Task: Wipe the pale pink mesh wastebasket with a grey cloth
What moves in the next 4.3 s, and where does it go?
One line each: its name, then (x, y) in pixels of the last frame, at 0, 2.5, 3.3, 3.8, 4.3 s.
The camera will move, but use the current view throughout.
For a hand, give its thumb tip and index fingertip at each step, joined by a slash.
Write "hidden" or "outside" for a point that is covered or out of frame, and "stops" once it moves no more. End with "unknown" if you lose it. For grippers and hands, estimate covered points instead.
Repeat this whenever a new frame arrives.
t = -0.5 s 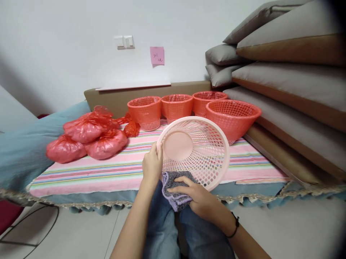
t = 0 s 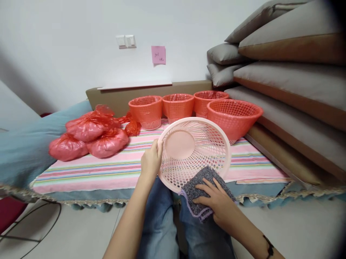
pale pink mesh wastebasket: (194, 154) (170, 154) (170, 155) (174, 161) (171, 159)
grey cloth with purple trim: (207, 192) hidden (190, 179) (155, 153) hidden
left hand: (160, 143)/(160, 144) (158, 126)/(153, 133) (158, 130)/(157, 133) (162, 137)/(161, 140) (158, 134)/(158, 137)

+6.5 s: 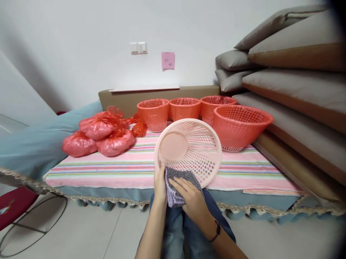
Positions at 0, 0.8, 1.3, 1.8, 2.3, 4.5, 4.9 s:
pale pink mesh wastebasket: (188, 153) (195, 172) (192, 169) (191, 163) (191, 161) (194, 167) (196, 164)
grey cloth with purple trim: (181, 186) (177, 162) (167, 178) (180, 194) (194, 197) (174, 182) (191, 204)
left hand: (166, 162)/(162, 154) (163, 174)/(162, 165) (157, 171)/(159, 163) (154, 164)/(156, 157) (158, 160)/(157, 155) (159, 174)/(157, 165) (160, 172)/(158, 164)
right hand: (189, 201)/(169, 181) (168, 161)/(167, 154) (162, 186)/(158, 176) (195, 209)/(168, 200) (194, 205)/(178, 202) (174, 197)/(164, 183) (208, 223)/(179, 214)

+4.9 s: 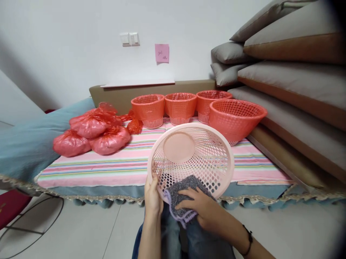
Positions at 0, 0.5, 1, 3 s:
pale pink mesh wastebasket: (191, 160) (186, 160) (185, 157) (192, 161)
grey cloth with purple trim: (187, 199) (198, 196) (193, 195) (171, 178)
right hand: (204, 215)/(176, 209) (204, 205)/(186, 210) (189, 202)/(180, 202) (171, 184)/(164, 176)

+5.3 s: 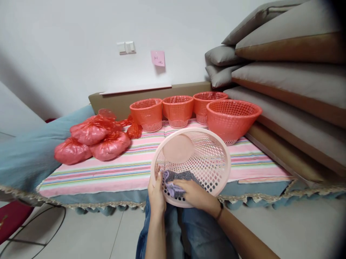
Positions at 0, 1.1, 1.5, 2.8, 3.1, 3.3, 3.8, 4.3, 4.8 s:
pale pink mesh wastebasket: (191, 164) (196, 169) (199, 169) (194, 167) (192, 167) (191, 168) (190, 165) (191, 158) (185, 154)
grey cloth with purple trim: (178, 183) (189, 157) (190, 160) (174, 158) (173, 156) (172, 152) (173, 160) (192, 203) (210, 186)
left hand: (160, 171)/(157, 164) (168, 174)/(164, 164) (170, 173)/(167, 164) (165, 174)/(159, 165) (163, 174)/(157, 165) (162, 173)/(156, 165) (162, 172)/(155, 166) (159, 166)/(157, 160) (156, 157)/(155, 153)
right hand: (187, 200)/(168, 188) (186, 163)/(180, 156) (184, 165)/(180, 161) (172, 166)/(169, 156) (172, 163)/(167, 155) (174, 156)/(169, 150) (172, 164)/(166, 162) (205, 219)/(179, 210) (221, 198)/(197, 198)

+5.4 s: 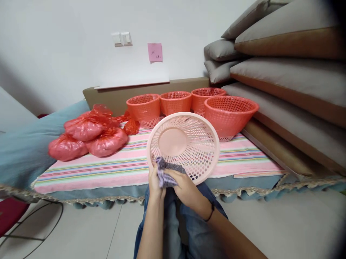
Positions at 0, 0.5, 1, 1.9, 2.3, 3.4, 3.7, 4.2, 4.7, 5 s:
pale pink mesh wastebasket: (183, 148) (190, 153) (190, 155) (193, 159) (189, 150) (194, 149) (192, 146) (187, 148) (181, 149) (184, 141)
grey cloth with purple trim: (169, 173) (178, 145) (174, 159) (173, 166) (173, 172) (170, 161) (175, 172) (201, 179) (189, 179) (180, 172)
left hand: (155, 159)/(151, 153) (159, 163)/(156, 157) (161, 166)/(158, 160) (156, 170)/(159, 160) (155, 163)/(157, 155) (160, 159)/(163, 152) (158, 158)/(163, 152) (154, 155)/(157, 150) (151, 151)/(151, 148) (158, 159)/(143, 150)
right hand: (176, 185)/(160, 171) (177, 144)/(174, 139) (169, 154)/(166, 152) unknown

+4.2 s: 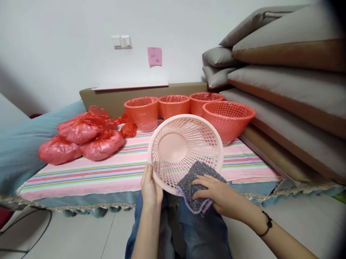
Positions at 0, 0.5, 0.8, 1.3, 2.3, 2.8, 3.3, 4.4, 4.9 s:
pale pink mesh wastebasket: (185, 154) (179, 155) (183, 146) (186, 159) (177, 158) stops
grey cloth with purple trim: (200, 186) (187, 186) (178, 178) (179, 186) (177, 188) (180, 189) (186, 190) (174, 181) (175, 181)
left hand: (151, 161)/(154, 155) (148, 157)/(149, 153) (156, 165)/(140, 156) (158, 180)/(154, 171) (169, 205)/(175, 200) (171, 196)/(174, 195) (173, 186)/(179, 177) (171, 160)/(173, 159) (172, 161)/(174, 161)
right hand: (216, 199)/(191, 200) (188, 189)/(177, 190) (184, 183)/(169, 178) (188, 194)/(170, 187) (186, 202)/(184, 189) (196, 188)/(197, 180) (197, 179)/(198, 174) (172, 176)/(170, 177) (173, 176)/(169, 176)

